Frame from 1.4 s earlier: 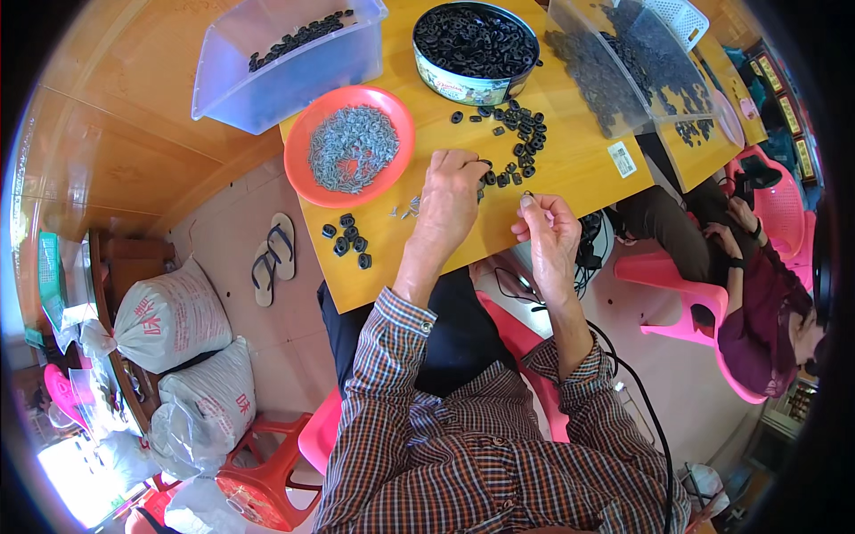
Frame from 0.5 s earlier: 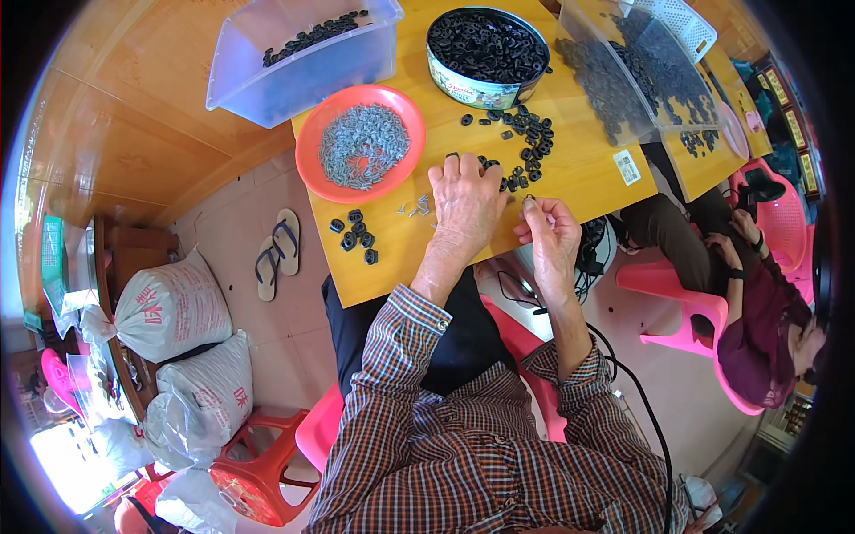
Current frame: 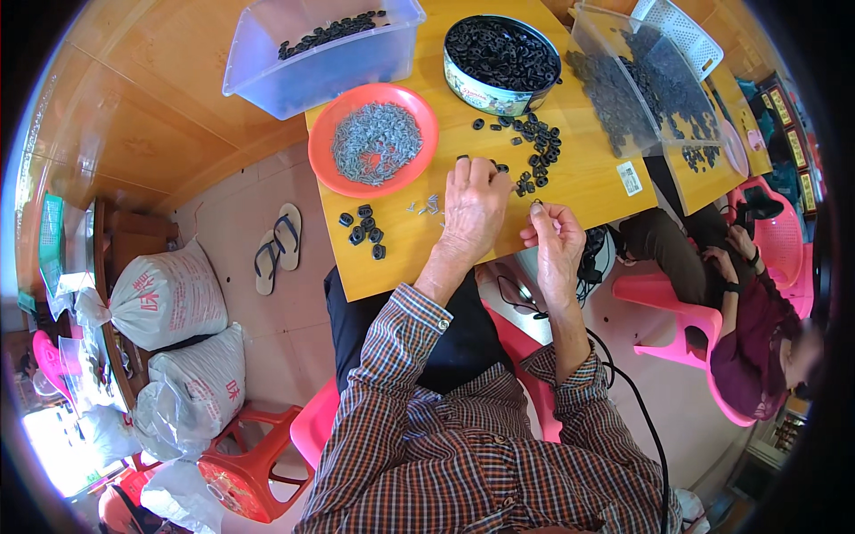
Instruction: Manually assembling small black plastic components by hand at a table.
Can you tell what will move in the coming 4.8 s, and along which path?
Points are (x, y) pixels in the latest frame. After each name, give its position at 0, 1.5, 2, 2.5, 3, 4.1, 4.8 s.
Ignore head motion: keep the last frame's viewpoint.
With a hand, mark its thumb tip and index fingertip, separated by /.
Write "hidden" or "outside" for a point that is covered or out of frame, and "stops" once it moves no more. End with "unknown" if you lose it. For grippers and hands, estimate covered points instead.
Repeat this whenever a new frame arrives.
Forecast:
small black plastic insert: (537, 203) (463, 231) (461, 234) (455, 243) (460, 241) (459, 240) (451, 251)
left hand: (505, 194)/(504, 184) (437, 242)/(447, 237) (448, 252)/(447, 234) (444, 260)/(440, 237) (444, 260)/(439, 236) (437, 260)/(442, 236) (432, 259)/(436, 235)
right hand: (539, 207)/(535, 213) (465, 240)/(464, 236) (463, 243)/(464, 239) (458, 253)/(457, 246) (462, 250)/(462, 245) (463, 247)/(461, 244) (454, 256)/(459, 262)

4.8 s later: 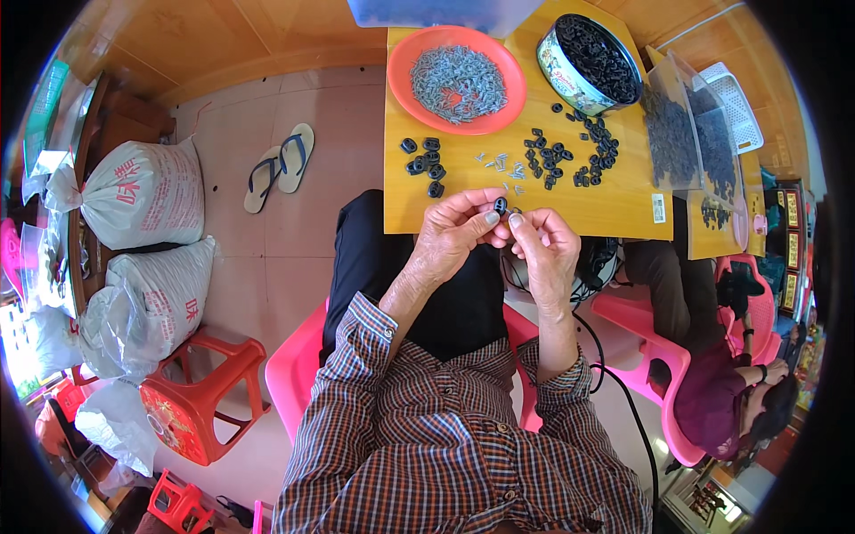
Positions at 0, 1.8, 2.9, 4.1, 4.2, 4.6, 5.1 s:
black plastic shell: (500, 206) (502, 211) (502, 219) (486, 212) (471, 202) (449, 195) (445, 194)
left hand: (489, 214)/(501, 192) (494, 220)/(505, 202) (493, 226)/(503, 215) (479, 219)/(485, 208) (466, 212)/(470, 198) (447, 205)/(448, 187) (463, 205)/(465, 189)
right hand: (517, 217)/(518, 226) (512, 222)/(513, 227) (511, 230)/(516, 231) (510, 219)/(511, 218) (521, 211)/(522, 207) (529, 198)/(533, 192) (529, 199)/(533, 198)

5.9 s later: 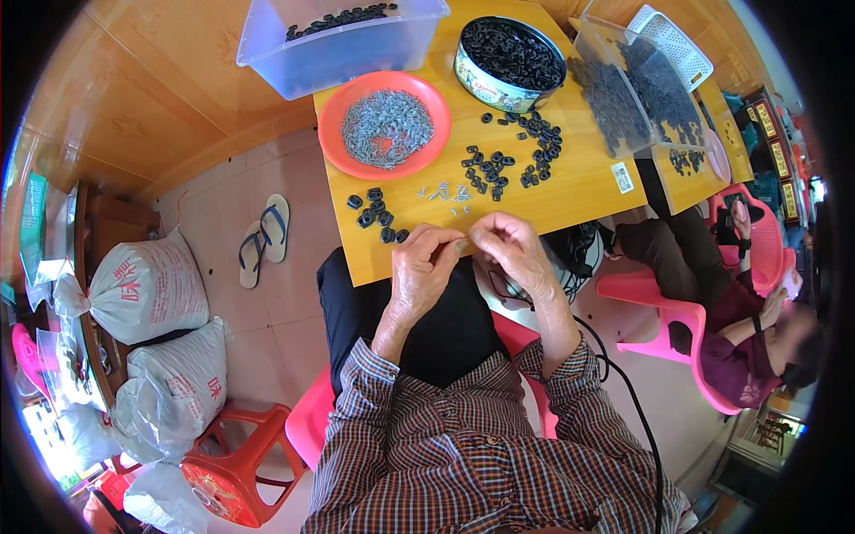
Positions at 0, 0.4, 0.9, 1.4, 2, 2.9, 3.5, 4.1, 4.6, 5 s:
small black plastic insert: hidden (509, 187) (501, 189) (497, 191) (490, 205) (454, 235) stops
tiny metal spring: (468, 239) (461, 238) (461, 238) (461, 237) (456, 228) stops
left hand: (458, 244)/(457, 238) (454, 241)/(453, 238) (454, 242)/(451, 238) (455, 241)/(452, 238) (447, 233)/(449, 229) stops
right hand: (478, 232)/(477, 236) (514, 191)/(513, 180) (508, 196)/(507, 187) (505, 195)/(507, 189) (499, 203)/(492, 203) (464, 233)/(463, 240) stops

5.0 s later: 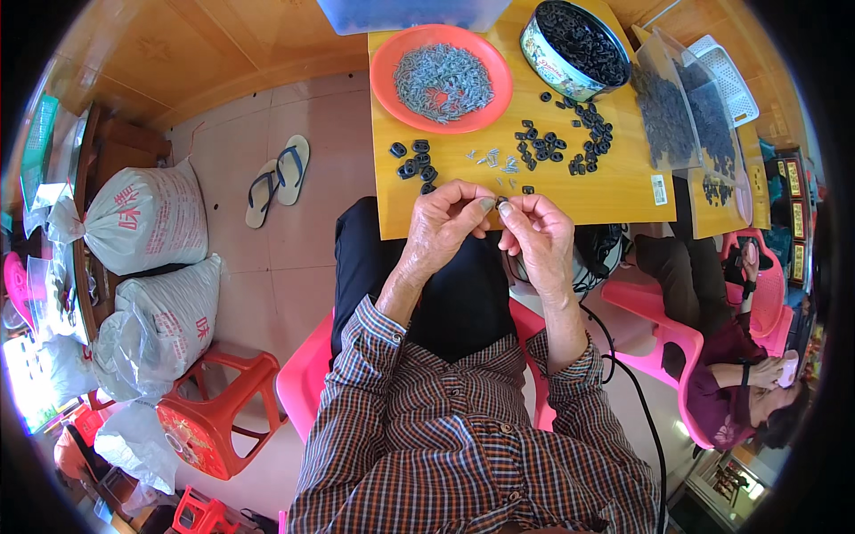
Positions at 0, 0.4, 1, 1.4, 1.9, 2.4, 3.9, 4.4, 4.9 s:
small black plastic insert: (501, 202) (501, 202) (497, 203) (504, 197) (499, 199) (546, 187) (557, 187) (544, 189) (542, 190)
left hand: (484, 202)/(489, 200) (485, 199)/(490, 201) (484, 203)/(487, 205) (480, 194)/(488, 193) (484, 197)/(488, 197) (510, 197)/(508, 189) (518, 197)/(524, 178) (515, 207)/(515, 192) (517, 215)/(520, 201)
right hand: (506, 209)/(506, 208) (504, 208)/(504, 209) (501, 211)/(500, 211) (512, 202)/(506, 207) (507, 204)/(501, 209) (550, 193)/(545, 198) (563, 194)/(557, 196) (551, 196)/(546, 193) (548, 195)/(543, 194)

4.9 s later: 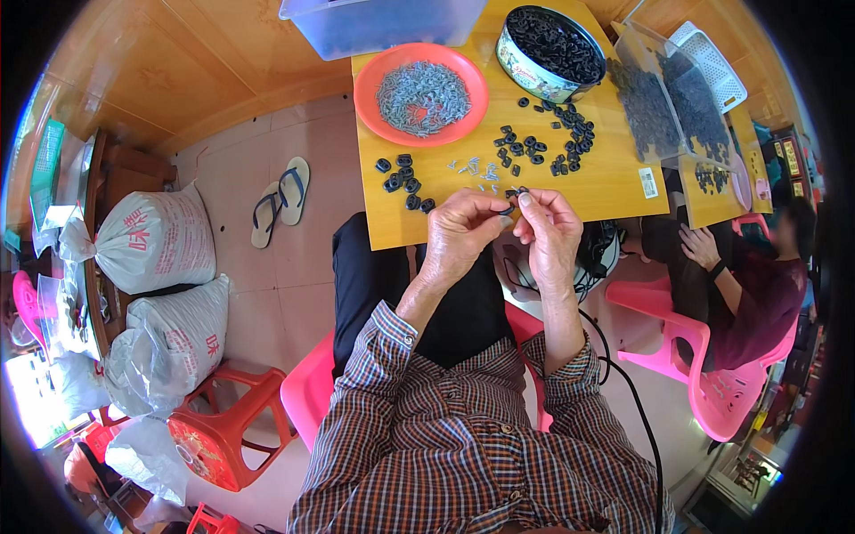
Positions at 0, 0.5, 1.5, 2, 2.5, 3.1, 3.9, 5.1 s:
small black plastic insert: (522, 192) (517, 196) (515, 201) (513, 202) (510, 204) stops
black plastic shell: (508, 210) (505, 206) (497, 202) stops
left hand: (501, 219)/(503, 206) (502, 218)/(503, 200) (489, 210)/(492, 191) (486, 211)/(487, 186) (485, 211)/(489, 187) (485, 213)/(487, 186) (490, 216)/(493, 192) (487, 214)/(492, 192)
right hand: (528, 197)/(525, 197) (520, 202)/(521, 197) (519, 206)/(519, 202) (517, 207)/(518, 204) (514, 207)/(514, 212) (510, 207)/(512, 214) stops

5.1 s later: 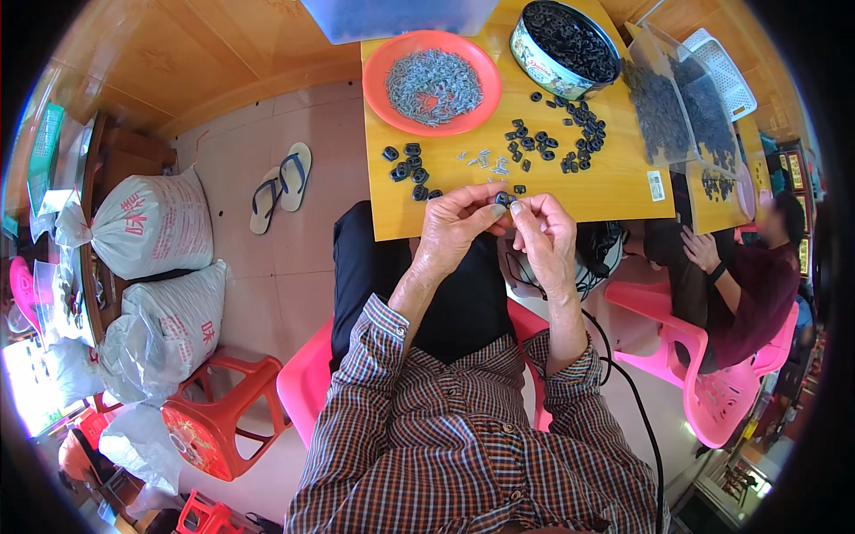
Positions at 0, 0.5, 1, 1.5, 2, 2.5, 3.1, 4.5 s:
left hand: (495, 208)/(501, 186) (493, 210)/(500, 189) (493, 211)/(499, 192) (494, 217)/(501, 198) (495, 223)/(505, 209) (497, 213)/(504, 197) stops

